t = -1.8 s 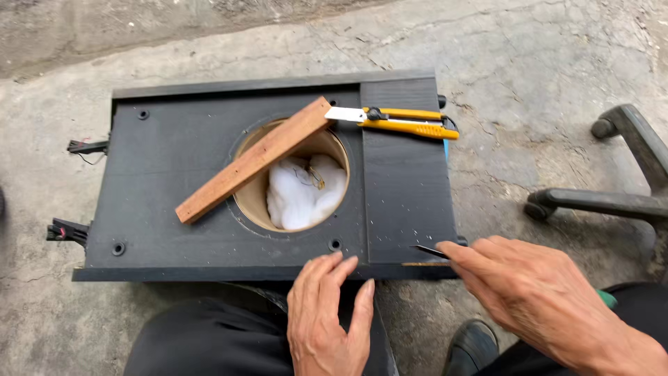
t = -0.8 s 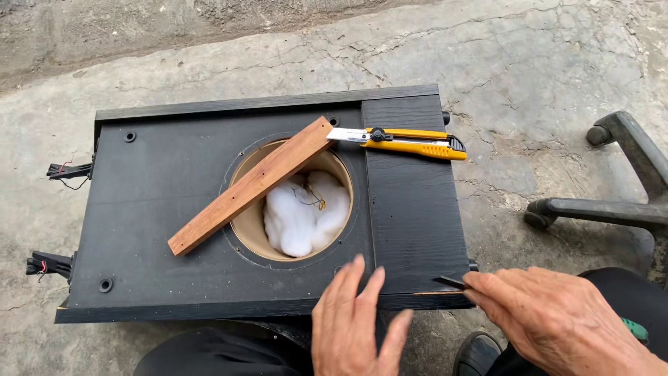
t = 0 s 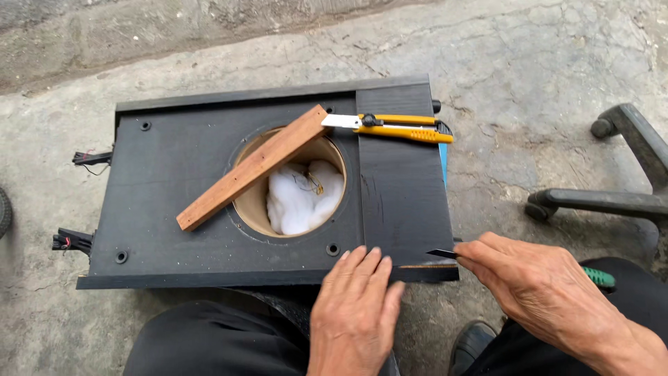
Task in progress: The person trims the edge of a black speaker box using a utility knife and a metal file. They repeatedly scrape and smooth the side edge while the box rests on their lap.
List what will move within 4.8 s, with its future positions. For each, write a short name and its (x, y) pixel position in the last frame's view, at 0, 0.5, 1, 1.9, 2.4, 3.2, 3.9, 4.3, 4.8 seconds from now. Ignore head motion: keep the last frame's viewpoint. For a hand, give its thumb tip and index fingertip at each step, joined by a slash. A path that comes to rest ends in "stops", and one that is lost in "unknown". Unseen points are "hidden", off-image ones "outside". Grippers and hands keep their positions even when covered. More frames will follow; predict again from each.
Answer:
green-handled utility knife: (522, 266) (510, 268) (503, 265) (534, 261) (555, 257) (522, 266) (505, 262) (510, 260) (532, 254)
left hand: (402, 283)/(390, 259) (385, 281)/(375, 268) (381, 280)/(371, 267) (383, 281)/(373, 268) (383, 278)/(374, 266) (387, 281)/(375, 265) (384, 280)/(371, 266) stops
right hand: (469, 268)/(460, 262) (439, 277)/(429, 266) (435, 275)/(428, 269) (465, 280)/(454, 279) (477, 283)/(473, 281) (459, 274)/(475, 283) (442, 272)/(457, 281) (443, 273)/(452, 278) (475, 281)/(472, 282)

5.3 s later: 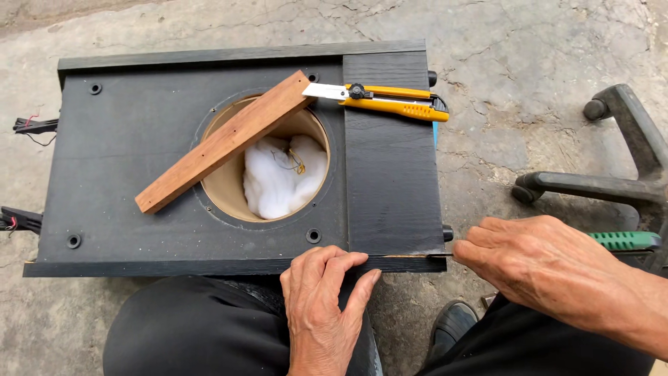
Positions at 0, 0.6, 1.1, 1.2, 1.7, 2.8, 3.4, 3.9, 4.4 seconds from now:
green-handled utility knife: (543, 248) (555, 256) (537, 255) (532, 256) (535, 252) (525, 255) (520, 254) (523, 247) (515, 252)
right hand: (471, 267)/(483, 274) (487, 266)/(505, 274) (481, 258)/(492, 272) (478, 260)/(486, 269) (476, 270)/(497, 276) (473, 262)/(481, 270) (471, 257)/(470, 260) (457, 264)/(472, 264) (456, 264)/(463, 265)

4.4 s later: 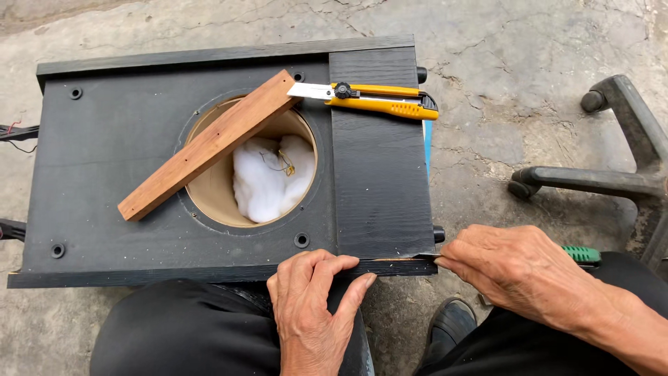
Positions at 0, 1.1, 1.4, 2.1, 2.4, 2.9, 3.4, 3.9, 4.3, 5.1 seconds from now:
right hand: (446, 268)/(453, 268) (446, 276)/(465, 279) (442, 265)/(457, 272) (439, 264)/(455, 272) (437, 267)/(454, 273) (436, 267)/(455, 273) (440, 265)/(457, 272) (443, 266)/(455, 272) (448, 264)/(446, 265) (429, 268)/(473, 270)

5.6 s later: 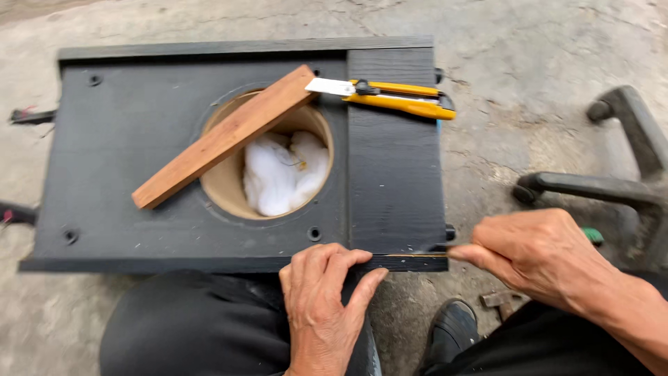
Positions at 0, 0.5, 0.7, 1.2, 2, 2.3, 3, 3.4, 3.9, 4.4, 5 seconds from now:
green-handled utility knife: (514, 243) (502, 249) (501, 249) (499, 252) (498, 253) (505, 255) (503, 253) (496, 253) stops
left hand: (382, 271)/(367, 256) (381, 268)/(364, 254) (381, 267)/(364, 253) (380, 268)/(364, 252) (381, 268)/(364, 252) (380, 267)/(363, 250) (382, 268)/(365, 252) (381, 268)/(364, 252) (380, 269)/(363, 252) (382, 270)/(357, 248) (383, 271)/(354, 240)
right hand: (457, 257)/(503, 260) (444, 260)/(461, 263) (442, 259)/(465, 263) (441, 260)/(464, 264) (441, 261)/(458, 260) (445, 260)/(459, 262) (449, 260)/(449, 249) (442, 260)/(452, 260) (441, 263)/(451, 260) (439, 265)/(449, 263) (452, 261)/(456, 267)

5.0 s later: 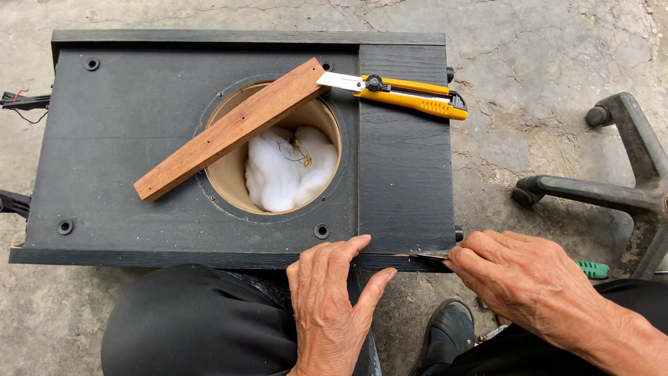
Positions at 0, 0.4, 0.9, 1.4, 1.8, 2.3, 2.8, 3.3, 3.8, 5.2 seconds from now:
green-handled utility knife: (509, 262) (514, 260) (517, 246) (506, 254) (505, 254) (511, 256) (537, 254) (554, 255) (594, 257) (573, 262)
right hand: (461, 264)/(465, 271) (463, 266)/(470, 274) (461, 257)/(477, 256) (449, 259)/(467, 269) (448, 259)/(466, 269) (447, 263)/(454, 266) (467, 275)/(461, 276) (479, 274)/(473, 278) (538, 271)/(534, 276) (491, 277)/(483, 278)

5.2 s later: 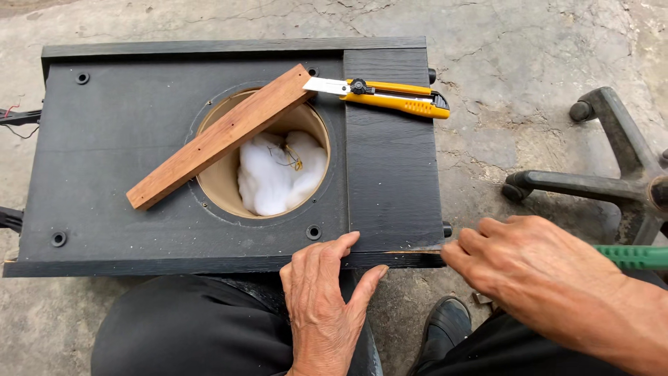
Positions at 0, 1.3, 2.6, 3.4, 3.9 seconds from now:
green-handled utility knife: (553, 254) (525, 244) (537, 255) (523, 245) (550, 251)
right hand: (477, 273)/(469, 274) (462, 266)/(452, 267) (488, 265)/(493, 267) (477, 256)/(482, 264) (493, 243)/(492, 241)

